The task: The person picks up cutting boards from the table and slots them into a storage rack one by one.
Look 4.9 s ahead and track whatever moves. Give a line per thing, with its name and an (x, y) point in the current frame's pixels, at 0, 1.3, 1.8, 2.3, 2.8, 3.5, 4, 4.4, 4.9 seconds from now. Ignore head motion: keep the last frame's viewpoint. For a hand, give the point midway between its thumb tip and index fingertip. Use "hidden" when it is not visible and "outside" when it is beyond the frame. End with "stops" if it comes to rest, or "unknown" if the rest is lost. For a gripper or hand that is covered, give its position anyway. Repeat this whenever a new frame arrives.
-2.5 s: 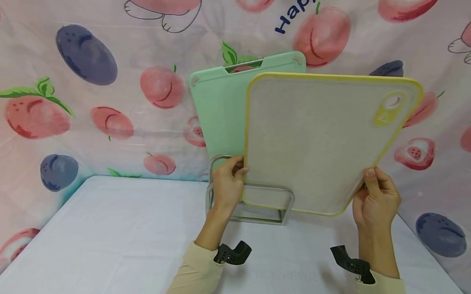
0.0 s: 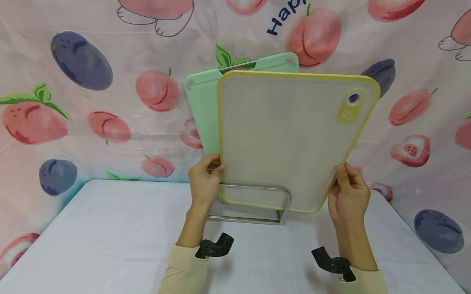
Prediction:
white cutting board with yellow rim: (286, 140) (268, 139) (263, 138) (262, 138) (261, 136) (258, 136) (253, 134) stops
left hand: (225, 160) (210, 161) (207, 161) (205, 160) (203, 160) (203, 158) (198, 157) stops
right hand: (341, 164) (323, 165) (319, 165) (317, 165) (313, 165) (309, 164) (302, 165) stops

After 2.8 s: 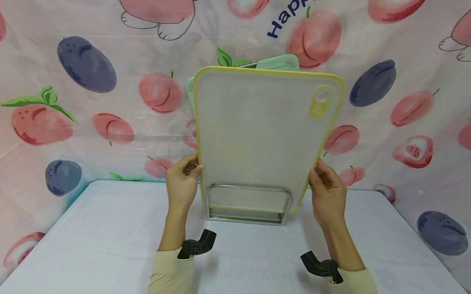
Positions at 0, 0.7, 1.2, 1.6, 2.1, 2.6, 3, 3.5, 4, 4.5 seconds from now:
mint green cutting board: (278, 63) (278, 63) (278, 63) (278, 63) (278, 63) (278, 63) (278, 63) (279, 63) (278, 64) (293, 64)
left hand: (205, 160) (204, 159) (200, 157) (200, 156) (200, 156) (197, 153) (194, 141) (202, 137) (198, 134) (205, 125)
right hand: (314, 166) (309, 165) (303, 166) (305, 165) (303, 164) (308, 164) (321, 162) (308, 165) (300, 167) (303, 168)

